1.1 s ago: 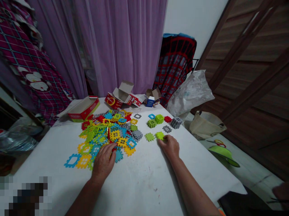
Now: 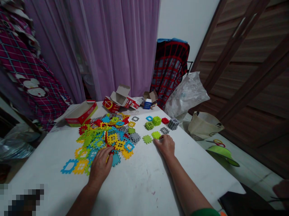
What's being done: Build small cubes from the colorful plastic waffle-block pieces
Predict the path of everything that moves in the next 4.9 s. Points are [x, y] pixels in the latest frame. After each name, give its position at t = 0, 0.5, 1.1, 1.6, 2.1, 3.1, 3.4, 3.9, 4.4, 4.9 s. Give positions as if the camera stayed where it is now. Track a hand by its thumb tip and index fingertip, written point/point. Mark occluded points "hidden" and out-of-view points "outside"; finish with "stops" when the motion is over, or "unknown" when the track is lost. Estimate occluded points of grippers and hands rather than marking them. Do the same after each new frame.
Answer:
lime green waffle piece with round hole: hidden hidden hidden hidden hidden [83, 168] [84, 166] [124, 140] [133, 148] [133, 147]
left hand: [111, 154]/[114, 148] [112, 154]/[114, 148] [111, 154]/[114, 148] [112, 154]/[115, 150] [114, 156]/[117, 152] [91, 169]/[90, 160] [90, 164]/[91, 163] [125, 144]/[128, 139] [116, 151]/[120, 148] [118, 152]/[123, 147]
right hand: [156, 139]/[160, 139] [156, 139]/[160, 139] [156, 139]/[160, 139] [160, 138]/[162, 144] [143, 144]/[146, 149] [140, 151]/[144, 155] [141, 151]/[144, 155] [142, 148]/[145, 154] [135, 152]/[139, 148] [134, 153]/[134, 148]

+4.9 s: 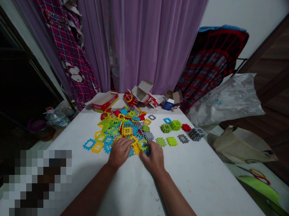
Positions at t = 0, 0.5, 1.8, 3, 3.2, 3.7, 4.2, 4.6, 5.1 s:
lime green waffle piece with round hole: [144, 145] [141, 147] [143, 147] [169, 133] [176, 124] stops
left hand: [130, 145]/[134, 142] [135, 146]/[137, 141] [140, 146]/[137, 147] [131, 139]/[128, 139] [124, 138]/[122, 136] [121, 138]/[118, 136] stops
right hand: [144, 151]/[146, 146] [143, 155]/[145, 146] [148, 146]/[148, 143] [174, 133]/[177, 134] [179, 127]/[182, 128] [177, 125]/[180, 126] [177, 126]/[180, 126] [176, 126]/[180, 126] [179, 128]/[178, 130]

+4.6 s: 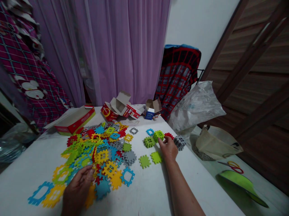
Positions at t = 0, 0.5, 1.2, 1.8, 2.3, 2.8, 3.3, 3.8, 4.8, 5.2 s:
lime green solid waffle piece: hidden hidden [73, 158] [88, 159] [123, 164] [141, 158] [157, 156] stops
left hand: [93, 170]/[92, 168] [92, 171]/[93, 168] [72, 163]/[65, 162] [82, 171]/[79, 161] [117, 174]/[116, 162] [121, 174]/[119, 160] [115, 175]/[116, 162] [114, 174]/[116, 162] [114, 175]/[116, 163] [87, 175]/[92, 166]
right hand: [159, 138]/[163, 138] [161, 142]/[161, 143] [141, 160]/[142, 159] [140, 162]/[141, 161] [129, 169]/[127, 171] [147, 162]/[146, 167] [162, 159]/[161, 164] [161, 164]/[163, 162] [158, 163]/[162, 161] [159, 164]/[160, 164]

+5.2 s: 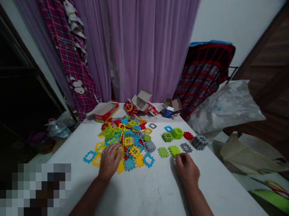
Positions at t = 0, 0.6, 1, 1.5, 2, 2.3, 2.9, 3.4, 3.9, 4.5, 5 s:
olive green solid waffle piece: hidden [107, 138] [107, 138] [137, 151] [144, 155] [148, 157] [164, 151] stops
left hand: [118, 150]/[121, 145] [108, 141]/[105, 137] [107, 142]/[105, 134] [131, 157]/[137, 143] [138, 159]/[145, 146] [136, 160]/[142, 148] [130, 159]/[133, 150] [128, 158]/[131, 149] [123, 155]/[125, 148] [94, 148]/[97, 144] [102, 148]/[104, 143]
right hand: [177, 155]/[177, 157] [150, 161]/[152, 162] [151, 161]/[152, 162] [150, 159]/[149, 153] [149, 162]/[149, 155] [154, 163]/[155, 160] [164, 157]/[168, 157] [163, 157]/[168, 159] [163, 157]/[168, 158] [168, 157]/[169, 161] [167, 157]/[168, 160]

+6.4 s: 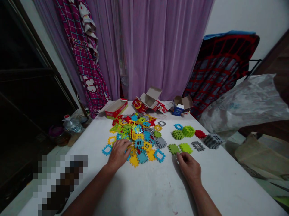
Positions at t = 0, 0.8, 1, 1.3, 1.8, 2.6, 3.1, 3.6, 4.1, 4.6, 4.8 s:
blue waffle piece with window grid: [139, 143] [139, 144] [140, 143] [151, 146] [155, 148] [156, 147] [155, 148] [154, 150] [188, 145] [215, 154] [214, 154]
left hand: [131, 148]/[133, 144] [139, 149]/[137, 142] [142, 148]/[138, 140] [151, 151]/[147, 142] [153, 154]/[150, 143] [155, 150]/[152, 150] [151, 148]/[150, 148] [151, 147]/[151, 149] [137, 141]/[138, 140] [120, 141]/[121, 139] [118, 141]/[120, 138]
right hand: [178, 154]/[179, 158] [175, 155]/[177, 159] [175, 154]/[176, 158] [162, 153]/[159, 152] [161, 151]/[160, 157] [161, 151]/[159, 152] [160, 155]/[160, 149] [157, 158]/[159, 152] [190, 151]/[194, 150] [217, 159]/[222, 161] [216, 159]/[221, 160]

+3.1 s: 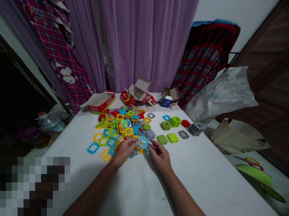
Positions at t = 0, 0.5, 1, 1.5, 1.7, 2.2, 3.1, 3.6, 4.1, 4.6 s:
blue waffle piece with window grid: [144, 142] [143, 144] [175, 135] [197, 141] stops
blue waffle piece with round hole: hidden hidden hidden hidden hidden hidden hidden [109, 135] [121, 139] [129, 140]
left hand: [139, 142]/[139, 142] [140, 141]/[140, 143] [125, 137]/[126, 136] [106, 139]/[108, 135] [104, 138]/[106, 135] [104, 138]/[105, 135] [107, 139]/[108, 136] [110, 141]/[114, 137] [124, 140]/[122, 141] [122, 140]/[125, 134]
right hand: [149, 148]/[149, 142] [146, 151]/[147, 145] [177, 141]/[180, 140] [198, 145]/[202, 146] [198, 145]/[201, 146] [197, 146]/[200, 147] [202, 147]/[203, 147] [202, 148]/[202, 148] [202, 148]/[201, 147] [197, 147]/[196, 144]

